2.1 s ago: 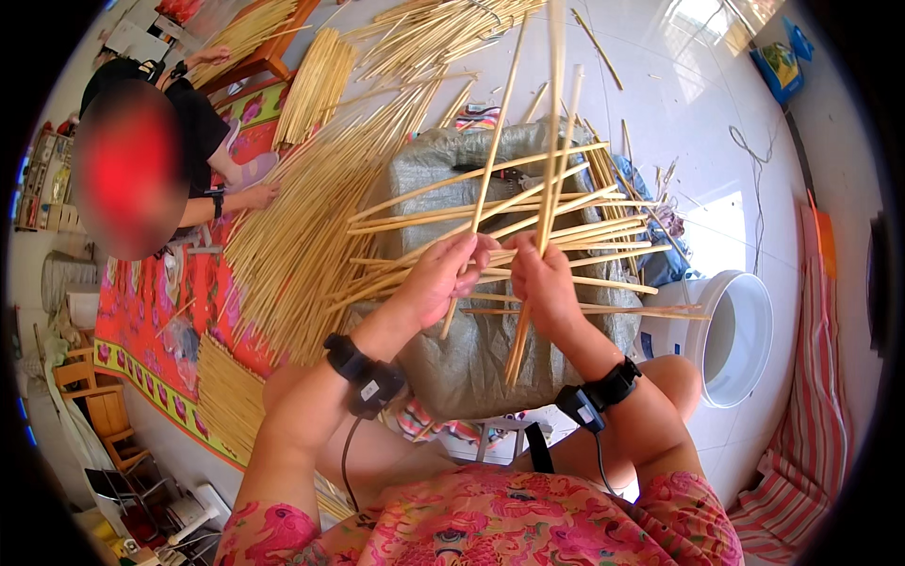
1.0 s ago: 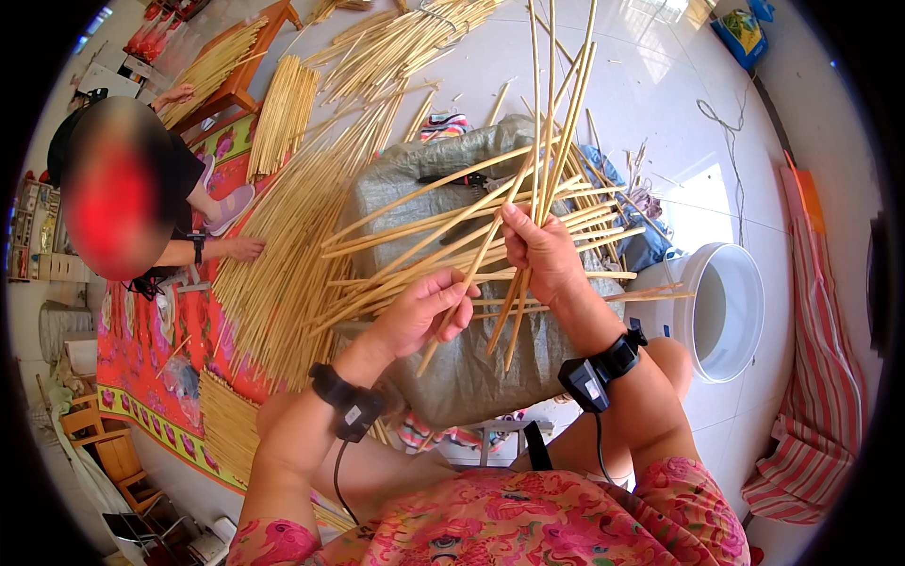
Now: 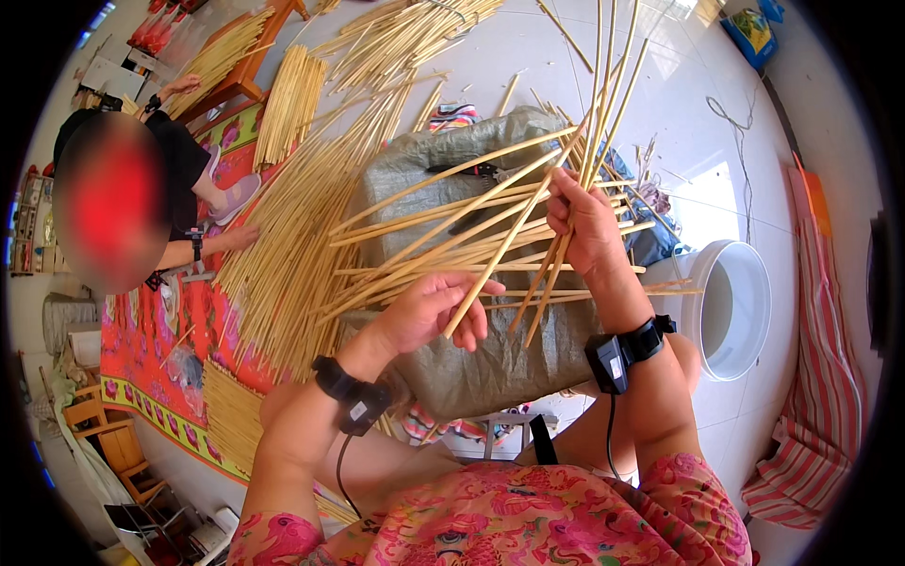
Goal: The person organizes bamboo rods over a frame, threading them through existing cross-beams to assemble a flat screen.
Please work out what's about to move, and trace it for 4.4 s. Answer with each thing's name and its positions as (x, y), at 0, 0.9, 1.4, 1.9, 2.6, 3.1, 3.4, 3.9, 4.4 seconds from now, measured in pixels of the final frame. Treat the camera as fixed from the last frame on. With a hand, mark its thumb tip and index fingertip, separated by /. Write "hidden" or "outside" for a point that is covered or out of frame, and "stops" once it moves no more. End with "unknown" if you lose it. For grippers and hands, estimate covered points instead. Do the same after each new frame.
small bunch of bamboo rods: (583, 184) (581, 187) (568, 189) (644, 185) (645, 192) (652, 193) (653, 194) (654, 195) (661, 198)
single pale bamboo rod: (526, 212) (527, 209) (524, 202) (476, 218) (476, 218) hidden hidden hidden hidden
left hand: (470, 285)/(497, 290) (484, 301)/(471, 308) (478, 285)/(490, 294) (457, 287)/(458, 282) (408, 272)/(394, 236) (410, 261)/(410, 245) (434, 285)/(437, 268) (428, 277)/(419, 258) (421, 272)/(415, 263)
right hand: (562, 171)/(553, 175) (558, 173)/(548, 176) (540, 183)/(527, 182) (650, 150)/(630, 156) (648, 159)/(628, 165) (654, 160)/(636, 167) (655, 160)/(637, 169) (656, 162)/(638, 170) (664, 162)/(647, 171)

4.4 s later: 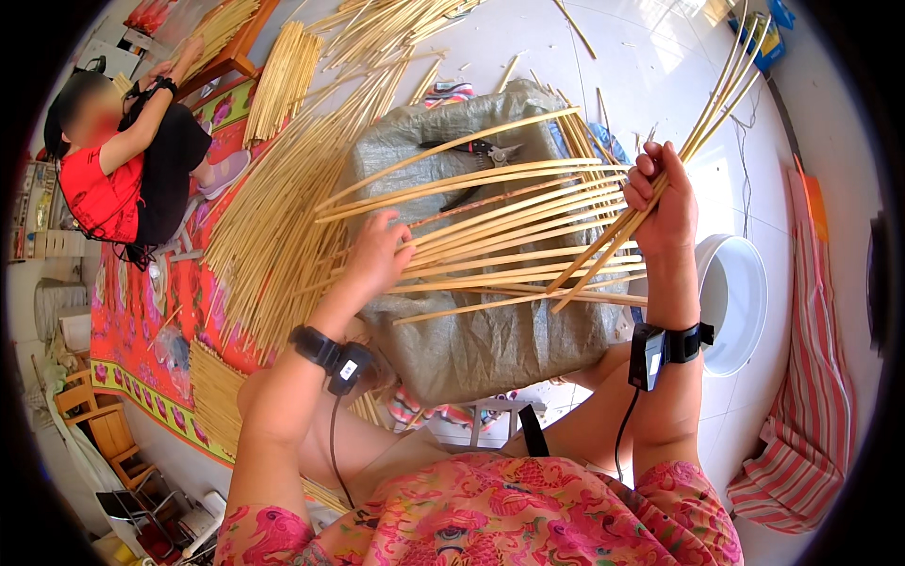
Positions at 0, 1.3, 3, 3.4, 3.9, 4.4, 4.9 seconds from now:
small bunch of bamboo rods: (665, 181) (660, 178) (661, 176) (655, 176) (648, 177) stops
large bunch of bamboo rods: (478, 231) (473, 233) (457, 163) (438, 167) stops
single pale bamboo rod: (534, 289) (534, 289) (534, 289) (533, 298) (535, 288) (466, 172) (476, 188)
left hand: (410, 249)/(404, 239) (437, 257)/(444, 233) (411, 207)/(402, 166) (467, 299)/(477, 277) (473, 286)/(467, 279) (365, 203)/(364, 186) (423, 246)/(417, 220)
right hand: (669, 145)/(650, 152) (664, 146)/(644, 154) (658, 150)/(642, 157) (651, 150)/(635, 159) (644, 150)/(628, 158) (641, 150)/(625, 158) unknown

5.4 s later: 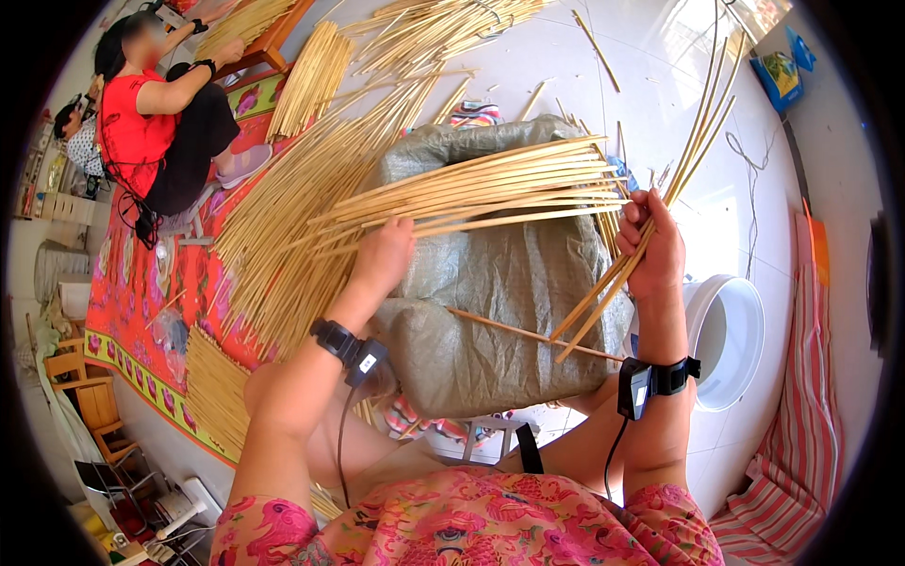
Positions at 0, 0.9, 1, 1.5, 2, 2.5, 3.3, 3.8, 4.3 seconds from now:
small bunch of bamboo rods: (660, 215) (656, 212) (655, 212) (656, 212) (658, 210) (658, 208) (650, 206) (605, 212) (494, 348)
thin brownish bamboo rod: (534, 335) (543, 348) (541, 346) (529, 252) (458, 166) (438, 141) (426, 146) stops
single pale bamboo rod: (502, 216) (462, 236) stops
single pale bamboo rod: (492, 224) (462, 241) stops
left hand: (410, 240)/(408, 228) (466, 335)/(467, 327) (467, 334)/(467, 326) (462, 263)/(462, 257) (390, 215)/(396, 199) (393, 224)/(397, 195) (410, 223)/(410, 195) (501, 326)/(506, 299) (435, 446)/(456, 441)
right hand: (654, 191)/(638, 198) (651, 192)/(636, 199) (651, 192)/(636, 199) (652, 191)/(637, 198) (653, 190)/(637, 197) (652, 189)/(636, 196) (647, 187)/(632, 195) (602, 199)/(581, 213) (468, 350)/(446, 365)

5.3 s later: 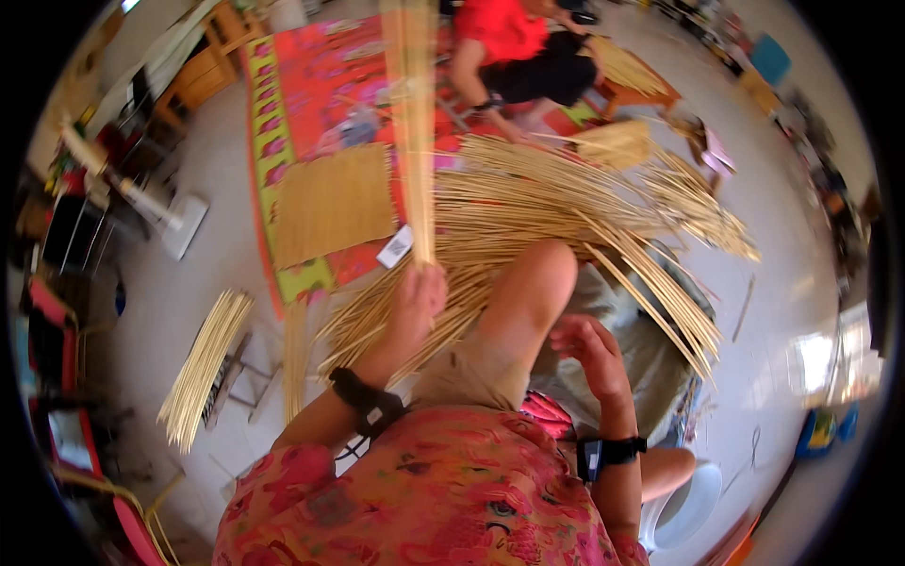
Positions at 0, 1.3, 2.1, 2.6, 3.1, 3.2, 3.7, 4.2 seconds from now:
small bunch of bamboo rods: (416, 170) (233, 365) (204, 359) (207, 343) (214, 330) (216, 335) hidden hidden
left hand: (424, 270)/(433, 279) (208, 333)/(214, 334) (218, 323)/(222, 323) (227, 320)/(225, 323) (223, 310)/(215, 308) (224, 295)/(217, 291) (428, 147)/(430, 145) (626, 276)/(630, 270)
right hand: (587, 326)/(566, 320) (631, 381)/(624, 381) (622, 386)/(614, 386) (619, 392)/(611, 390) (623, 395)/(614, 395) (626, 394)/(617, 393) (648, 381)/(641, 384) (662, 361)/(671, 353)

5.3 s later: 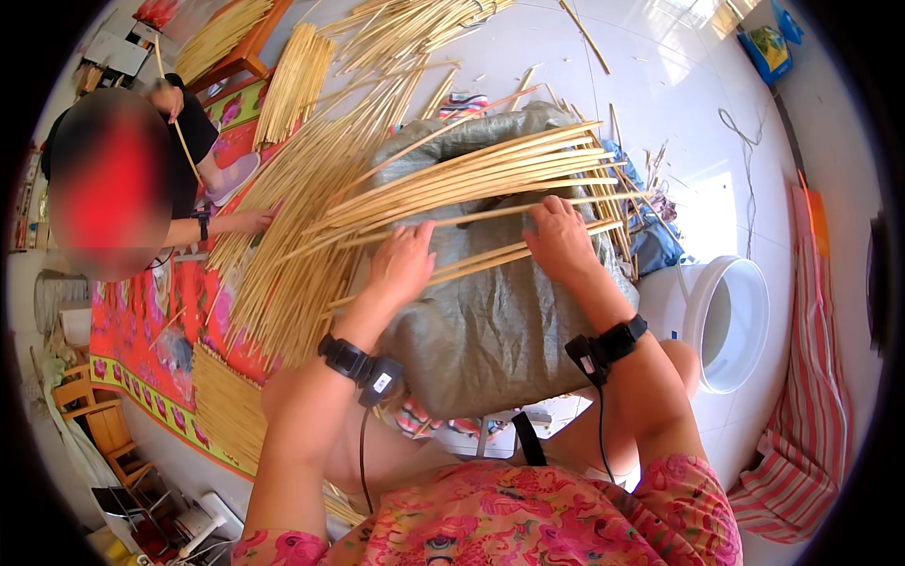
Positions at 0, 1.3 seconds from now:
left hand: (431, 253)/(430, 227) (422, 235)/(417, 199)
right hand: (530, 234)/(534, 202) (521, 236)/(528, 222)

